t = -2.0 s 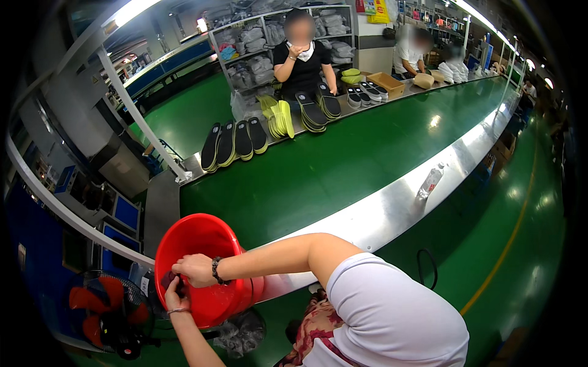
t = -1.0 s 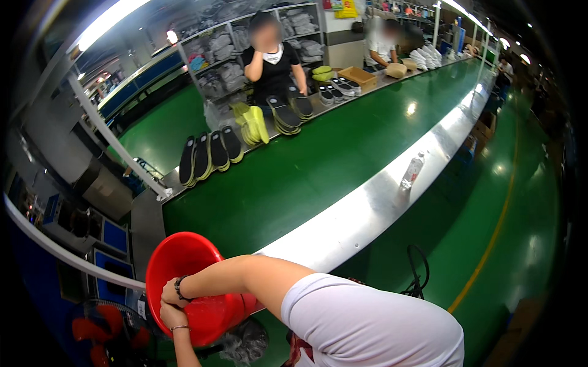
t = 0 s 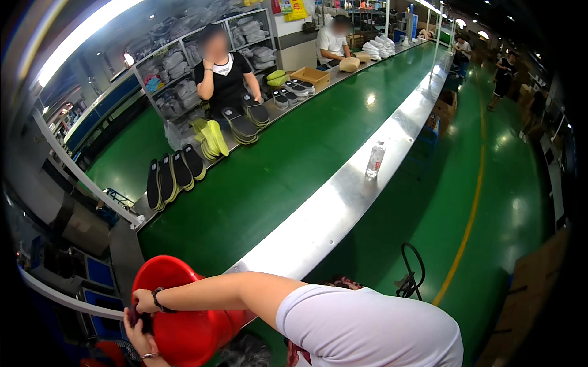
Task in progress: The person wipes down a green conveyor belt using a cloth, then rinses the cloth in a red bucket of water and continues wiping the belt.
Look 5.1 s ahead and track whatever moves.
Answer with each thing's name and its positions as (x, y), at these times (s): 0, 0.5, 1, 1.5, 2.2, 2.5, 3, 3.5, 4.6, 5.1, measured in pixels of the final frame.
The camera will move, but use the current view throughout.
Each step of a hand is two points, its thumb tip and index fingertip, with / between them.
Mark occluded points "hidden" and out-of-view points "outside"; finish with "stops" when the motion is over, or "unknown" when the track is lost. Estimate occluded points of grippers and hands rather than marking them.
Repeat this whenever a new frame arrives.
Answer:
maroon cloth with black trim: (139, 317) (127, 268) (237, 228) (244, 231) (237, 216) (242, 204) (253, 192) (251, 196) (243, 232) (318, 145)
left hand: (138, 321)/(125, 308) (130, 271)/(113, 266) (215, 223)/(220, 227) (222, 217)/(230, 220) (231, 212)/(229, 213) (236, 200)/(236, 198) (248, 206)/(238, 186) (229, 202)/(231, 194) (271, 288)/(259, 294) (282, 300)/(268, 308)
right hand: (140, 311)/(135, 304) (126, 259)/(118, 251) (239, 229)/(229, 218) (245, 233)/(240, 222) (239, 211)/(240, 213) (242, 195)/(230, 188) (246, 184)/(247, 184) (272, 186)/(268, 185) (243, 244)/(235, 234) (301, 149)/(308, 143)

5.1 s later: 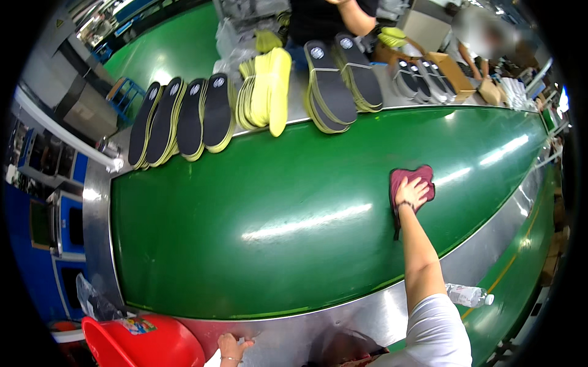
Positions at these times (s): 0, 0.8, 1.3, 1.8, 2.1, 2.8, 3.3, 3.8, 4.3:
maroon cloth with black trim: (411, 188) (283, 154) (295, 216) (254, 279) (259, 283) (203, 302) (214, 180) (266, 150) (178, 182)
left hand: (253, 349)/(235, 347) (251, 350)/(238, 349) (255, 349)/(235, 345) (258, 337)/(238, 333) (255, 338)/(234, 335) (257, 353)/(235, 347) (259, 357)/(236, 352) stops
right hand: (386, 176)/(398, 173) (278, 145)/(294, 132) (301, 222)/(296, 204) (254, 293)/(241, 270) (269, 299)/(253, 280) (207, 304)/(193, 293) (206, 196)/(213, 179) (245, 146)/(261, 131) (168, 201)/(167, 182)

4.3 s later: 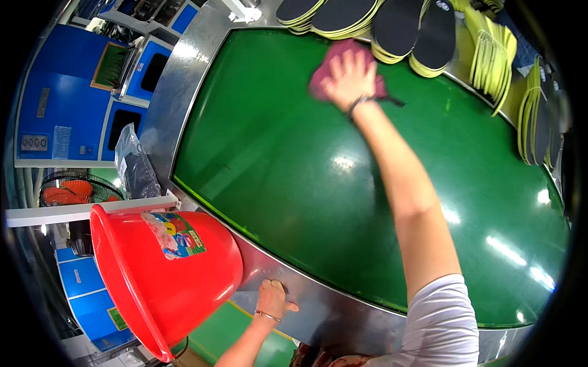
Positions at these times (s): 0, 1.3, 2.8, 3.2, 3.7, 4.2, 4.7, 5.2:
maroon cloth with black trim: (346, 73) (468, 195) (409, 220) (350, 158) (457, 119) (353, 110) (478, 203) (293, 243)
left hand: (296, 311)/(278, 293) (288, 294)/(268, 271) (288, 296)/(278, 277) (284, 299)/(267, 275) (289, 310)/(270, 288) (291, 308)/(273, 289) (290, 302)/(272, 280) (289, 304)/(273, 281)
right hand: (321, 87)/(330, 64) (465, 202)/(475, 186) (410, 228)/(420, 207) (346, 178)/(352, 157) (446, 103)/(466, 106) (338, 125)/(346, 99) (465, 202)/(480, 193) (291, 253)/(274, 241)

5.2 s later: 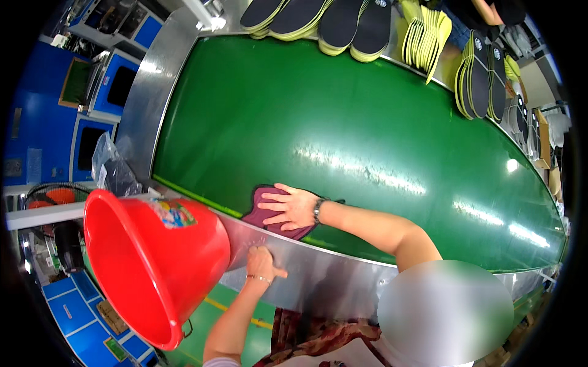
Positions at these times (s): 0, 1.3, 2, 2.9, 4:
maroon cloth with black trim: (280, 211) (312, 152) (382, 213) (376, 229) (376, 229)
left hand: (284, 276)/(265, 255) (283, 278)/(260, 255) (277, 256)/(259, 234) (273, 252)/(257, 229) (273, 254)/(254, 230)
right hand: (279, 221)/(263, 211) (323, 152)/(315, 135) (368, 224)/(371, 210) (357, 240)/(363, 225) (357, 240)/(364, 227)

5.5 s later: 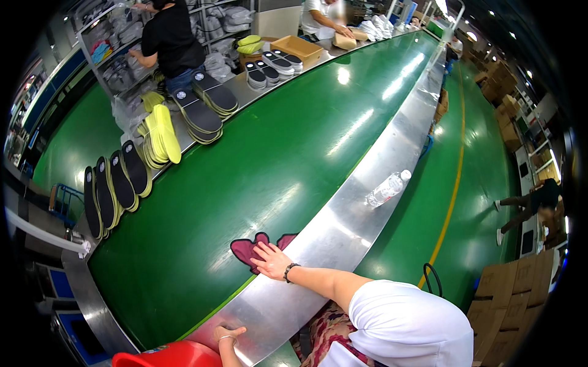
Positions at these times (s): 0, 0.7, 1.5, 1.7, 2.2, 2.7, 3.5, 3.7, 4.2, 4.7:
maroon cloth with black trim: (260, 251) (263, 248) (264, 249) (261, 248) (261, 249) (260, 250) (262, 247) (260, 249) (260, 248) (263, 237)
right hand: (259, 269)/(253, 259) (262, 266)/(256, 256) (264, 266)/(257, 257) (261, 266)/(254, 257) (261, 267)/(254, 257) (260, 268)/(253, 258) (263, 266)/(256, 256) (260, 267)/(254, 257) (262, 264)/(252, 253) (262, 251)/(252, 234)

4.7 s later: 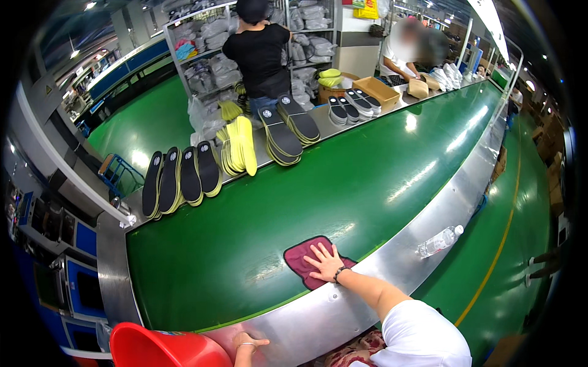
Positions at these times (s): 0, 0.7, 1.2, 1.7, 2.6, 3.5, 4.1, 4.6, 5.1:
maroon cloth with black trim: (314, 261) (251, 297) (300, 198) (279, 186) (224, 235) (244, 298) (201, 216) (212, 264) (188, 294)
left hand: (268, 344)/(245, 339) (273, 343)/(250, 341) (280, 353)/(248, 350) (281, 357)/(250, 355) (280, 351)/(254, 348) (281, 348)/(253, 346) (286, 351)/(261, 350) stops
right hand: (310, 275)/(305, 257) (259, 312)/(244, 302) (287, 201)/(298, 191) (270, 192)/(274, 180) (226, 250)/(217, 239) (249, 301)/(233, 301) (195, 218)/(198, 207) (222, 268)/(208, 261) (198, 298)/(187, 289)

